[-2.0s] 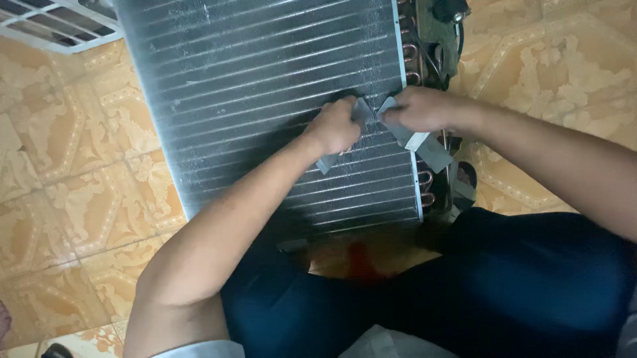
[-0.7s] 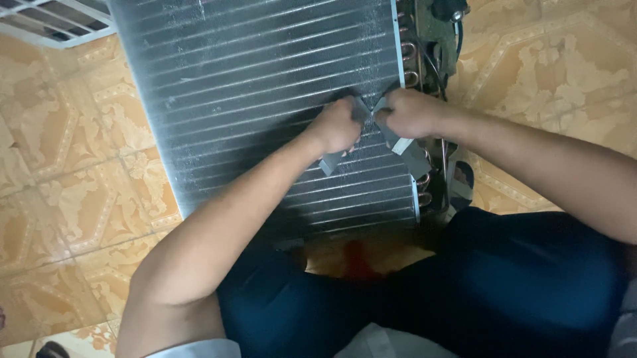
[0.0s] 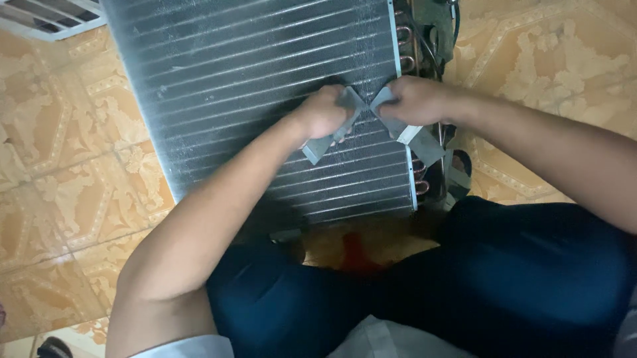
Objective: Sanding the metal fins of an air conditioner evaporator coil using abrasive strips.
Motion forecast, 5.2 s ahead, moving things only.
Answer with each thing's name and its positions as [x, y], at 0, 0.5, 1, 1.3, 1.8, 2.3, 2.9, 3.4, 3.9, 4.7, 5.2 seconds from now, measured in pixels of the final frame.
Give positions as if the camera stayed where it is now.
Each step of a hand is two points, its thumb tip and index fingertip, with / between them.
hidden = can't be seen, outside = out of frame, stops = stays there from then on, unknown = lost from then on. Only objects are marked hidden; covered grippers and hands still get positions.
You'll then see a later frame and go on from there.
gray abrasive strip with white band: [407, 128] [405, 126] [408, 132] [407, 134] [408, 134] [407, 136] [405, 136] [410, 134] [409, 132] [396, 139] [405, 132]
left hand: [359, 118]/[352, 100] [355, 115]/[353, 100] [355, 121]/[355, 105] [356, 121]/[353, 107] [358, 129]/[357, 117] [355, 126]/[358, 129] [358, 124]/[361, 123] [358, 123]/[359, 112] [354, 125]/[355, 114] [356, 123]/[356, 128] [358, 118]/[359, 117]
right hand: [377, 115]/[388, 106] [379, 111]/[389, 113] [382, 114]/[389, 119] [380, 114]/[387, 123] [377, 115]/[388, 119] [378, 115]/[387, 118] [387, 119]/[390, 122] [380, 111]/[393, 123] [379, 113]/[391, 123] [383, 114]/[389, 128] [376, 117]/[384, 123]

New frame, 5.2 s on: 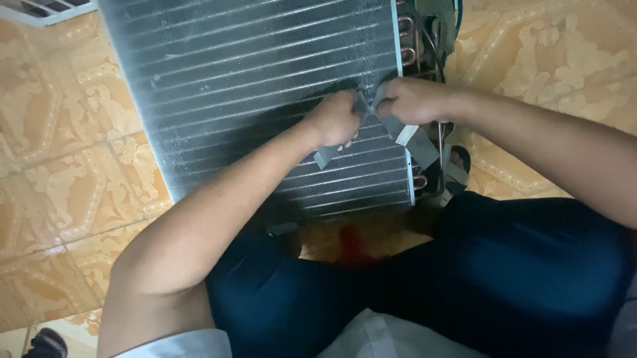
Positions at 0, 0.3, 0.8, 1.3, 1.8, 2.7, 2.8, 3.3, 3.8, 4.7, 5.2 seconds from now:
gray abrasive strip: [341, 130] [344, 130] [342, 127] [343, 125] [347, 128] [343, 130] [343, 130] [340, 129] [340, 129] [337, 122] [314, 120]
gray abrasive strip with white band: [406, 129] [408, 127] [406, 131] [404, 130] [402, 130] [405, 128] [406, 128] [406, 128] [406, 128] [405, 127] [417, 108]
left hand: [358, 114]/[359, 113] [358, 121]/[359, 116] [357, 118]/[356, 109] [359, 117]/[356, 112] [358, 117]/[357, 117] [357, 115]/[352, 105] [362, 118]/[358, 105] [355, 114]/[353, 105] [355, 113]/[353, 105] [353, 108]/[350, 100] [335, 109]/[325, 96]
right hand: [377, 114]/[384, 120] [381, 105]/[386, 113] [382, 111]/[383, 111] [391, 108]/[392, 116] [385, 108]/[389, 104] [379, 106]/[382, 110] [380, 104]/[381, 109] [379, 106]/[381, 112] [381, 105]/[385, 114] [373, 112]/[387, 112] [393, 88]/[398, 81]

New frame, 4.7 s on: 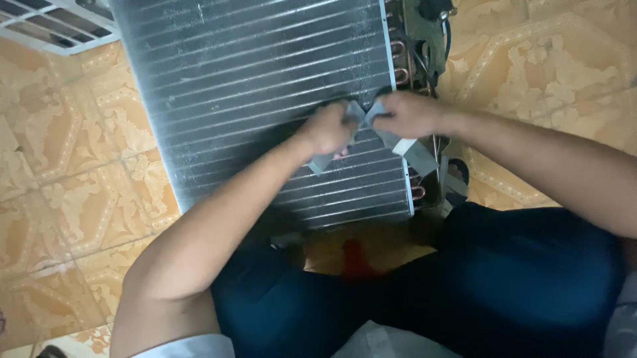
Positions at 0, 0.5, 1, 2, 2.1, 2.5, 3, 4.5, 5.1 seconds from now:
gray abrasive strip: [337, 137] [315, 135] [316, 132] [331, 105] [332, 106] [334, 109] [335, 113] [345, 129] [357, 130]
gray abrasive strip with white band: [402, 141] [414, 123] [415, 106] [399, 107] [397, 108] [395, 107] [398, 107] [392, 132] [390, 132]
left hand: [352, 124]/[349, 116] [335, 125]/[326, 113] [330, 124]/[326, 103] [339, 92]/[326, 69] [341, 94]/[333, 77] [342, 95]/[341, 82] [342, 98]/[341, 83] [357, 111]/[352, 110] [361, 110]/[357, 119]
right hand: [371, 128]/[385, 127] [390, 106]/[395, 99] [398, 98]/[401, 79] [381, 84]/[381, 82] [380, 83]/[384, 84] [378, 82]/[382, 84] [381, 84]/[384, 83] [389, 103]/[387, 107] [385, 102]/[392, 113]

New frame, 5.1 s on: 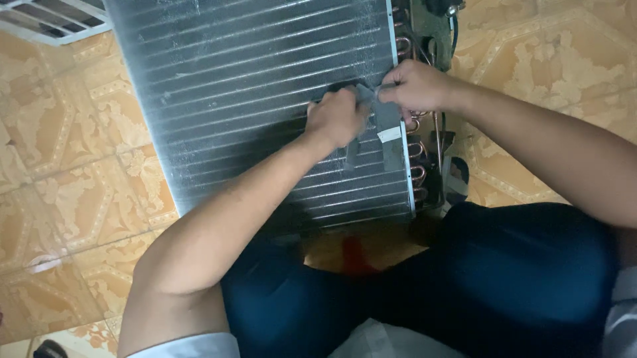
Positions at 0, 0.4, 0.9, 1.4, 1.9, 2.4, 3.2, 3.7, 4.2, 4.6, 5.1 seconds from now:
gray abrasive strip: [356, 127] [363, 128] [354, 121] [337, 107] [336, 110] [338, 113] [338, 113] [337, 114] [336, 112] [341, 96] [338, 95]
gray abrasive strip with white band: [389, 129] [389, 128] [392, 130] [409, 126] [409, 101] stops
left hand: [361, 107]/[356, 116] [363, 103]/[360, 113] [361, 88]/[361, 105] [350, 91]/[348, 83] [346, 94]/[345, 87] [347, 98]/[348, 95] [348, 101]/[346, 90] [347, 98]/[347, 92] [354, 104]/[346, 90] [342, 90]/[338, 58] [336, 51]/[322, 58]
right hand: [384, 99]/[391, 110] [385, 98]/[387, 105] [382, 100]/[395, 111] [385, 101]/[378, 104] [387, 78]/[390, 84] [382, 90]/[393, 94] [385, 89]/[397, 97] [384, 88]/[398, 96] [382, 94]/[395, 95] [382, 91]/[391, 93] [386, 87]/[384, 86]

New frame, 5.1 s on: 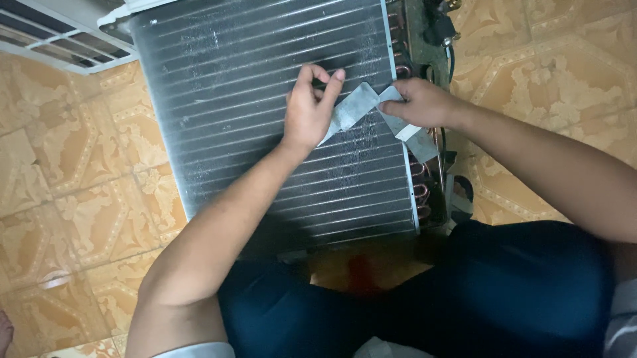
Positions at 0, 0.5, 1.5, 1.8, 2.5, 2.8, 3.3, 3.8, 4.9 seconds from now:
gray abrasive strip: [341, 117] [346, 116] [349, 113] [352, 117] [340, 117] [332, 115] [326, 110] [328, 111] [332, 114]
left hand: [340, 78]/[327, 84] [347, 117]/[332, 108] [353, 110]/[347, 123] [349, 112]/[353, 121] [350, 99]/[347, 115] [347, 102]/[339, 115] [327, 97]/[334, 106] [329, 99]/[336, 106] [338, 113]/[336, 111]
right hand: [388, 110]/[386, 108] [387, 112]/[397, 116] [384, 112]/[394, 116] [385, 113]/[394, 114] [385, 109]/[392, 114] [383, 115]/[394, 114] [386, 111]/[394, 113] [383, 113]/[391, 113] [383, 110]/[396, 113]

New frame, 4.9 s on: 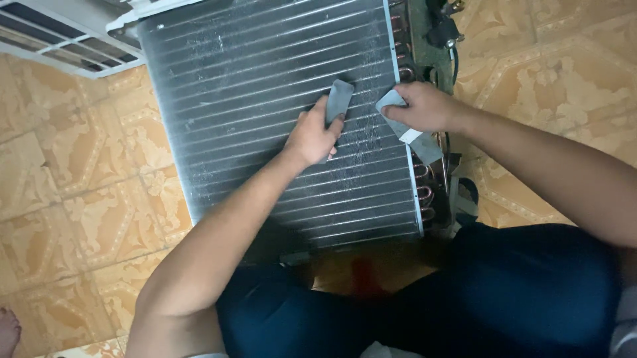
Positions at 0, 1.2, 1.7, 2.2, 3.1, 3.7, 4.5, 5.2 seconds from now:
gray abrasive strip: [333, 119] [331, 125] [332, 124] [348, 137] [353, 137] [354, 136] [357, 137] [339, 136]
left hand: [339, 118]/[338, 116] [337, 125]/[333, 120] [337, 126]/[334, 121] [356, 133]/[353, 123] [359, 133]/[355, 124] [360, 132]/[358, 126] [359, 132]/[363, 133] [346, 131]/[349, 129]

